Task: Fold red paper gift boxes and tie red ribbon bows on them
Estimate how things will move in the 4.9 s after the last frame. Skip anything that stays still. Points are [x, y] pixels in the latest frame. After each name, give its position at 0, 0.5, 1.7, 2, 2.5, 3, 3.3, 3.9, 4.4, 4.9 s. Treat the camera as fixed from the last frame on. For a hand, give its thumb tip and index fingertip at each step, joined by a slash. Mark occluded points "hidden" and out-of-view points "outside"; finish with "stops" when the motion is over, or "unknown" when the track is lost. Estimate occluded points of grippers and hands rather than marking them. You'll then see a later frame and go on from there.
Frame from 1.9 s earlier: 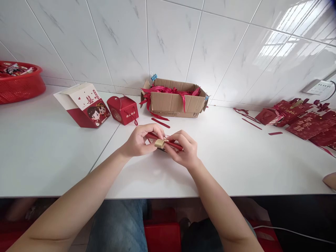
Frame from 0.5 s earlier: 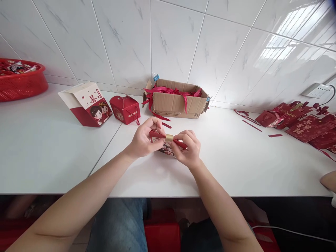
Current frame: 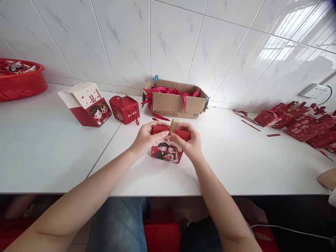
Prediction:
red gift box with gold loop handle: [168, 146] [168, 146] [171, 146] [171, 146] [173, 145] [175, 134] [174, 124] [249, 114] stops
cream and red cartoon couple gift box: [88, 105] [88, 105] [88, 105] [88, 105] [88, 105] [88, 105] [88, 105] [88, 105] [88, 105] [78, 90]
left hand: [169, 133]/[168, 127] [170, 133]/[169, 130] [170, 138]/[168, 127] [171, 139]/[169, 128] [173, 140]/[169, 127] [169, 133]/[165, 130] [159, 128]/[155, 124] [161, 132]/[156, 125] [132, 116]/[106, 105] unknown
right hand: [171, 135]/[176, 129] [171, 135]/[176, 137] [173, 133]/[176, 128] [173, 135]/[177, 127] [176, 131]/[179, 128] [174, 132]/[186, 114] [176, 138]/[183, 128] [202, 133]/[222, 129] [203, 134]/[219, 129] [204, 135]/[217, 129]

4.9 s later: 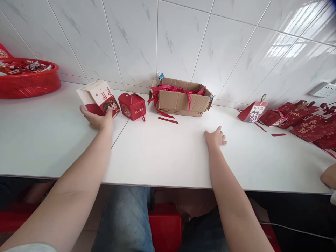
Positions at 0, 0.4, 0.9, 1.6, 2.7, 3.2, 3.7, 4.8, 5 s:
cream and red cartoon couple gift box: [92, 86] [84, 72] [173, 125] [173, 127] [174, 131] [183, 134] [185, 132] [181, 139] [181, 139]
right hand: [207, 132]/[220, 127] [207, 132]/[219, 127] [189, 125]/[187, 117] [175, 131]/[179, 127] [178, 131]/[178, 132] [192, 120]/[189, 120] [195, 118]/[192, 119] [184, 123]/[185, 124] [184, 122]/[185, 123]

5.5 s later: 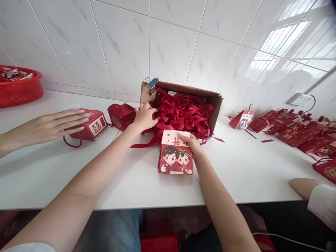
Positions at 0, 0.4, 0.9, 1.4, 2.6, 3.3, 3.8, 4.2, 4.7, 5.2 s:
cardboard box of red ribbons: [181, 112] [180, 107] [177, 107] stops
red strap handle: hidden hidden [149, 100] [168, 96] [177, 145] [181, 147] [181, 149] [182, 150] stops
left hand: [159, 117]/[157, 112] [151, 97]/[148, 96] [149, 103]/[147, 104] [157, 94]/[150, 95] [174, 136]/[169, 141] [177, 138]/[177, 142] [177, 138]/[179, 140] [177, 137]/[179, 141] [180, 142]/[181, 145] [174, 137]/[176, 142]
right hand: [178, 135]/[178, 136] [183, 132]/[184, 123] [187, 132]/[188, 120] [186, 133]/[184, 127] [182, 135]/[180, 138] [181, 136]/[180, 138] [180, 137]/[182, 140] [179, 137]/[179, 138] [180, 140]/[183, 142] [181, 138]/[182, 140]

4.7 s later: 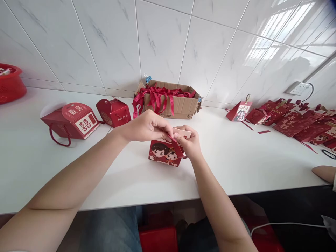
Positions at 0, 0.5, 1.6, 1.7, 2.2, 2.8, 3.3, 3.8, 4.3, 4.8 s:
red strap handle: [177, 148] [177, 146] [171, 133] [171, 133] [170, 133] [170, 134] [171, 136] [175, 136] [176, 137] [174, 128]
left hand: [172, 137]/[173, 140] [166, 132]/[168, 137] [169, 129]/[165, 133] [168, 130]/[164, 133] [168, 131]/[160, 134] [167, 128]/[159, 131] [169, 129]/[160, 132] [177, 135]/[167, 128] [175, 130]/[167, 135] [172, 131]/[166, 134]
right hand: [172, 135]/[176, 137] [173, 132]/[174, 135] [167, 139]/[170, 137] [168, 137]/[169, 137] [166, 139]/[168, 136] [165, 135]/[168, 129] [169, 134]/[167, 131] [174, 130]/[175, 127] [177, 127]/[179, 128] [174, 130]/[177, 128]

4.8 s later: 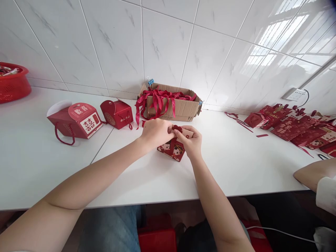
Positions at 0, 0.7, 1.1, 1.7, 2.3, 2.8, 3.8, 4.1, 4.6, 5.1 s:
cream and red cartoon couple gift box: [172, 146] [171, 145] [172, 146] [165, 149] [165, 148] stops
red strap handle: [176, 130] [162, 129] [161, 129] [170, 119] [166, 131] [166, 133] [165, 135] [164, 138] stops
left hand: [174, 132]/[168, 135] [159, 127]/[157, 124] [155, 130]/[151, 130] [173, 113]/[173, 106] [168, 127]/[173, 129] [164, 132]/[171, 134] [164, 134]/[171, 138] [162, 140]/[169, 140] [163, 137]/[169, 141] [161, 135]/[168, 141]
right hand: [176, 131]/[178, 130] [174, 132]/[178, 133] [174, 133]/[179, 134] [167, 141]/[173, 144] [168, 143]/[169, 145] [168, 143]/[166, 143] [168, 140]/[175, 136] [167, 141]/[170, 138] [167, 141]/[168, 140] [167, 141]/[167, 141]

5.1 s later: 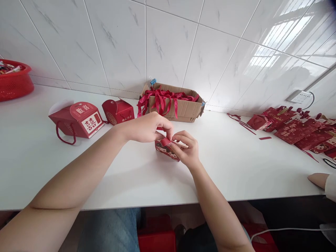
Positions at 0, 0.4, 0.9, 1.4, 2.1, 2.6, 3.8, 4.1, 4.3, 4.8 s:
cream and red cartoon couple gift box: [168, 148] [168, 148] [169, 148] [168, 150] [169, 151] [172, 151] [178, 133] [200, 127] [236, 129] [248, 127]
red strap handle: [165, 141] [166, 141] [166, 139] [173, 131] [175, 128] [180, 127] [183, 116] [204, 110] hidden hidden
left hand: [163, 137]/[171, 143] [163, 136]/[170, 141] [165, 139]/[169, 138] [171, 136]/[171, 130] [177, 131]/[176, 130] [178, 131]/[179, 129] [176, 135]/[174, 126] [174, 132]/[167, 120] [175, 133]/[168, 120] [175, 134]/[170, 122]
right hand: [170, 143]/[170, 142] [170, 141]/[170, 140] [170, 142]/[170, 141] [173, 138]/[175, 139] [173, 136]/[178, 137] [177, 134]/[180, 136] [177, 139]/[185, 126] [195, 136]/[208, 129] [204, 138]/[226, 136] [199, 137]/[213, 129]

